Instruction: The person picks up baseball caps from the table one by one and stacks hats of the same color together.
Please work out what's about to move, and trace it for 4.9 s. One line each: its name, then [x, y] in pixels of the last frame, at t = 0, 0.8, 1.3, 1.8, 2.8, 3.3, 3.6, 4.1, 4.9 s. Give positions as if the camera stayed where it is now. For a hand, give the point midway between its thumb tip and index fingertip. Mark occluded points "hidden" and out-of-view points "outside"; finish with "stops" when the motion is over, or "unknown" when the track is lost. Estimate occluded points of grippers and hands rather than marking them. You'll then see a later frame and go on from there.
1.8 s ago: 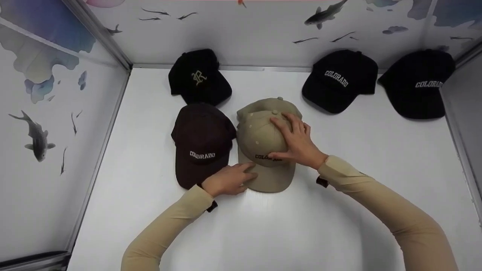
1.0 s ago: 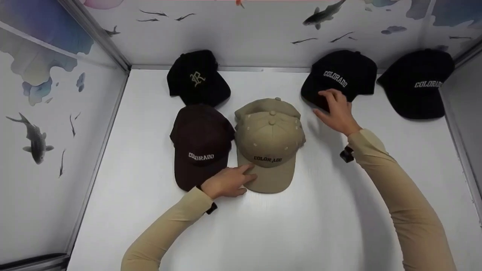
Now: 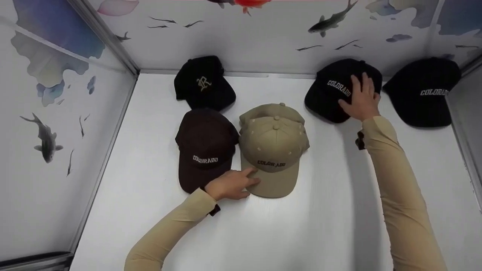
black COLORADO baseball cap: [341, 90] [334, 96] [331, 103] [343, 101] [341, 153] stops
left hand: [257, 187] [258, 187] [258, 187] [258, 187] [257, 188] [257, 181] [248, 148] [217, 99] [201, 88]
right hand: [347, 90] [365, 82] [351, 82] [359, 87] [352, 116] [375, 145] [384, 164] [386, 195] [386, 206]

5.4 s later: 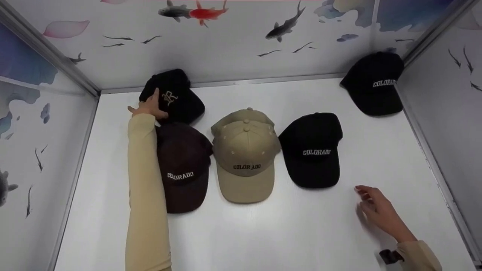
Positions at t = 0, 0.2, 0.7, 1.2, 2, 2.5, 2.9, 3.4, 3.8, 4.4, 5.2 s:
black baseball cap with gold R: [172, 96] [172, 97] [176, 103] [178, 107] [187, 101] [188, 93] [202, 83] [241, 90] [287, 121] [323, 155] [314, 154]
left hand: [168, 103] [167, 104] [169, 111] [158, 106] [178, 88] [188, 78] [196, 62] [238, 64] [288, 97] [333, 136] [309, 131]

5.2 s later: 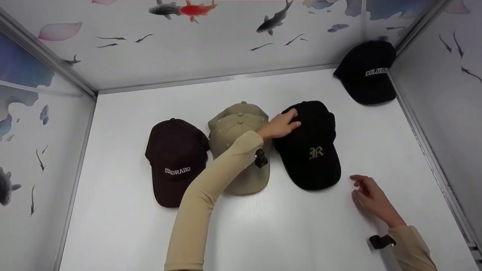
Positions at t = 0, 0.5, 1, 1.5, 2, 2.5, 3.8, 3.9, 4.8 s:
black COLORADO baseball cap: [367, 72] [367, 72] [367, 72] [367, 72] [367, 72] [366, 73] [373, 85] [372, 85] hidden
left hand: [302, 121] [297, 117] [294, 115] [303, 147] [300, 187] [301, 180] stops
right hand: [354, 184] [355, 184] [356, 183] [365, 155] [373, 114] [372, 106] [382, 81] [382, 81] unknown

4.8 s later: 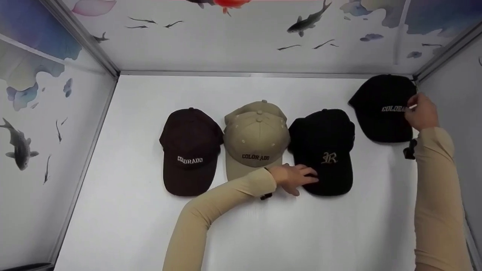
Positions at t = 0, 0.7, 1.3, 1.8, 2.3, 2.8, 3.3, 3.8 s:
black COLORADO baseball cap: hidden [379, 127] [390, 131] [378, 149] [341, 166] [324, 164] [323, 158] [324, 157]

